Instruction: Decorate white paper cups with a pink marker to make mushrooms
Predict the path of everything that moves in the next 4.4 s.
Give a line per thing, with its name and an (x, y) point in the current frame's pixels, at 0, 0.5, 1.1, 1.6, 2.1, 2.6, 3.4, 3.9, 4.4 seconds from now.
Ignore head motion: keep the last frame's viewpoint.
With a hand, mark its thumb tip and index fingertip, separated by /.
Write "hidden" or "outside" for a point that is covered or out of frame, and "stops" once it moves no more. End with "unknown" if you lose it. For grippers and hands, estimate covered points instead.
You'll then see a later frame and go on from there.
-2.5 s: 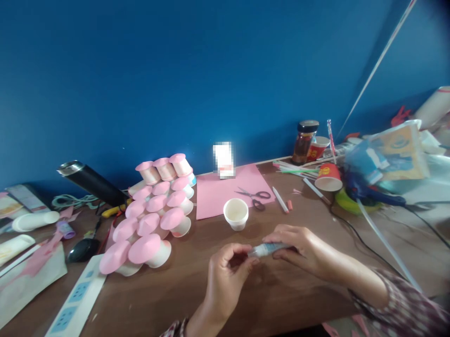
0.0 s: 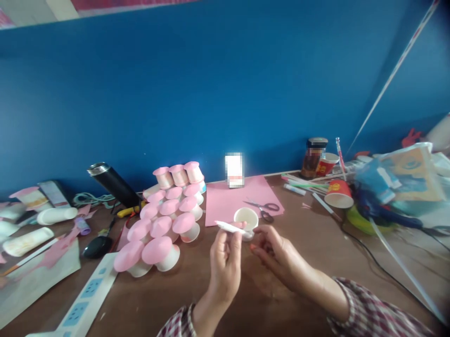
white marker with pink end: (233, 229) (245, 237) (245, 238) (247, 246) (252, 252) (254, 251) (290, 197) (278, 197) (278, 197)
pink marker cap: (252, 248) (268, 218) (265, 224) (264, 238) (267, 247) (270, 244) (307, 200) (285, 208) (285, 208)
left hand: (239, 234)/(241, 226) (242, 245)/(245, 235) (241, 244)/(247, 236) (246, 250)/(251, 242) (249, 249)/(252, 260) (252, 259)/(259, 254) (253, 295)/(265, 266) unknown
right hand: (256, 246)/(254, 235) (273, 217)/(270, 213) (269, 223)/(265, 219) (269, 236)/(264, 235) (271, 246)/(267, 247) (270, 244)/(264, 242) (311, 199)/(308, 200) (301, 205)/(302, 194) (260, 222)/(257, 210)

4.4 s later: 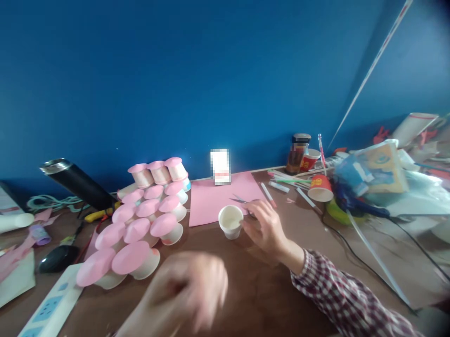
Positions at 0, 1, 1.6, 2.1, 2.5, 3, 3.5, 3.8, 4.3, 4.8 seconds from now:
pink marker cap: (273, 203) (273, 203) (273, 203) (273, 203) (273, 203) (273, 203) (273, 203) (273, 203) (266, 213) (255, 227)
single white paper cup: (231, 218) (256, 208) (240, 251) (240, 251) (240, 251) (239, 251) (237, 239) (233, 234) (229, 230) (230, 231)
stack of white paper cups: (232, 230) (229, 228) (211, 218) (224, 218) (228, 218) (285, 188) (295, 201) (297, 206) stops
right hand: (245, 221)/(242, 208) (275, 201)/(270, 202) (244, 223)/(245, 228) (238, 228)/(237, 207) (240, 225)/(239, 211) (297, 184)/(301, 176) (292, 196)/(299, 191) (290, 190)/(298, 187) (270, 204)/(262, 197) (270, 200)/(266, 191)

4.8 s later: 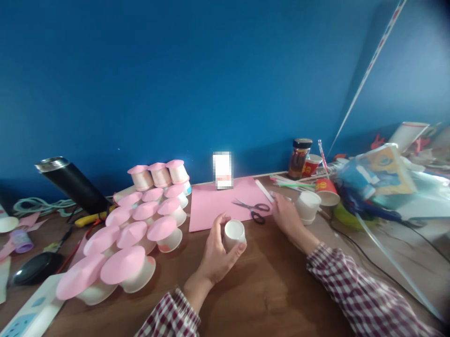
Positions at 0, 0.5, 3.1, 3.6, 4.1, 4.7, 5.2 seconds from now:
white marker with pink end: (265, 192) (232, 221) (321, 201) (271, 258) (266, 262) (265, 234) (265, 213)
pink marker cap: (260, 232) (248, 251) (260, 266) (259, 267) (260, 264) hidden hidden
left hand: (242, 242)/(226, 214) (226, 236)/(226, 217) (267, 270)/(272, 282) (266, 268)/(269, 281) (267, 264)/(268, 269) (269, 279)/(265, 256) (272, 284)/(274, 270)
right hand: (274, 203)/(270, 194) (247, 244)/(242, 236) (336, 192)/(314, 191) (270, 265)/(266, 267) (260, 264)/(264, 265) (278, 206)/(277, 209) (263, 212)/(254, 207)

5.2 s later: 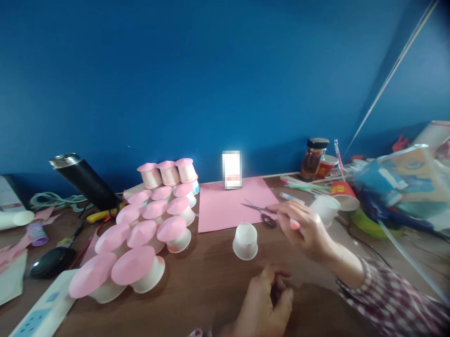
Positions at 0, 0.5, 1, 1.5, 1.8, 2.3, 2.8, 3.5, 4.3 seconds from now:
white marker with pink end: (288, 220) (286, 219) (265, 227) (264, 226) (264, 227) (264, 226) (265, 225) (260, 230) (261, 230)
left hand: (288, 294)/(289, 278) (248, 250)/(230, 232) (252, 246)/(238, 226) (257, 251)/(244, 226) (254, 250)/(246, 228) (255, 254)/(243, 226) (254, 249)/(245, 228) (236, 236)/(228, 221) (243, 236)/(238, 225)
right hand: (280, 217)/(270, 210) (282, 221)/(276, 210) (260, 240)/(252, 224) (257, 242)/(253, 224) (256, 245)/(253, 226) (255, 248)/(253, 224) (258, 246)/(255, 223) (252, 259)/(249, 229) (253, 258)/(250, 227)

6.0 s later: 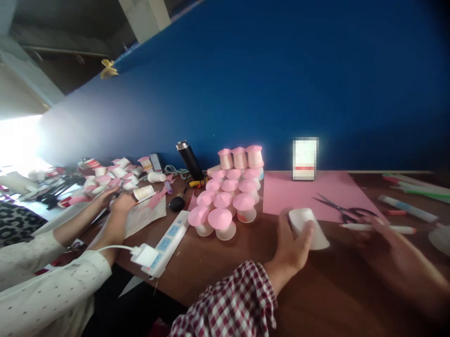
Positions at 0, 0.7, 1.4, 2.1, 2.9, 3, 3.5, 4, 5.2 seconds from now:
white marker with pink end: (378, 228) (373, 233) (370, 238) (375, 242) (360, 233) (367, 237) (387, 245) (378, 250) (378, 253)
single white paper cup: (309, 229) (308, 231) (304, 220) (307, 222) (321, 228) (317, 226) stops
left hand: (310, 222)/(294, 209) (312, 220)/(297, 211) (293, 209)/(302, 209) (295, 208)/(308, 212) (315, 218)/(322, 212) (313, 217)/(321, 212) (303, 212)/(314, 215) (304, 220)/(299, 212) (309, 215)/(315, 215)
right hand: (364, 214)/(358, 221) (361, 229)/(348, 218) (359, 234)/(352, 222) (354, 234)/(348, 219) (334, 240)/(343, 214) (342, 239)/(348, 215) (367, 240)/(352, 229) (356, 245)/(343, 234) (352, 246)/(342, 236)

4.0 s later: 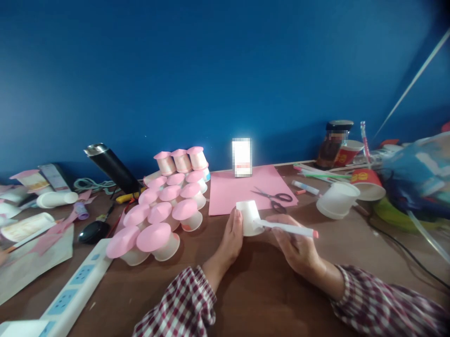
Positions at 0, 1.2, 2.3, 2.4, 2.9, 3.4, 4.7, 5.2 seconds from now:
left hand: (241, 216)/(238, 209) (243, 210)/(250, 208) stops

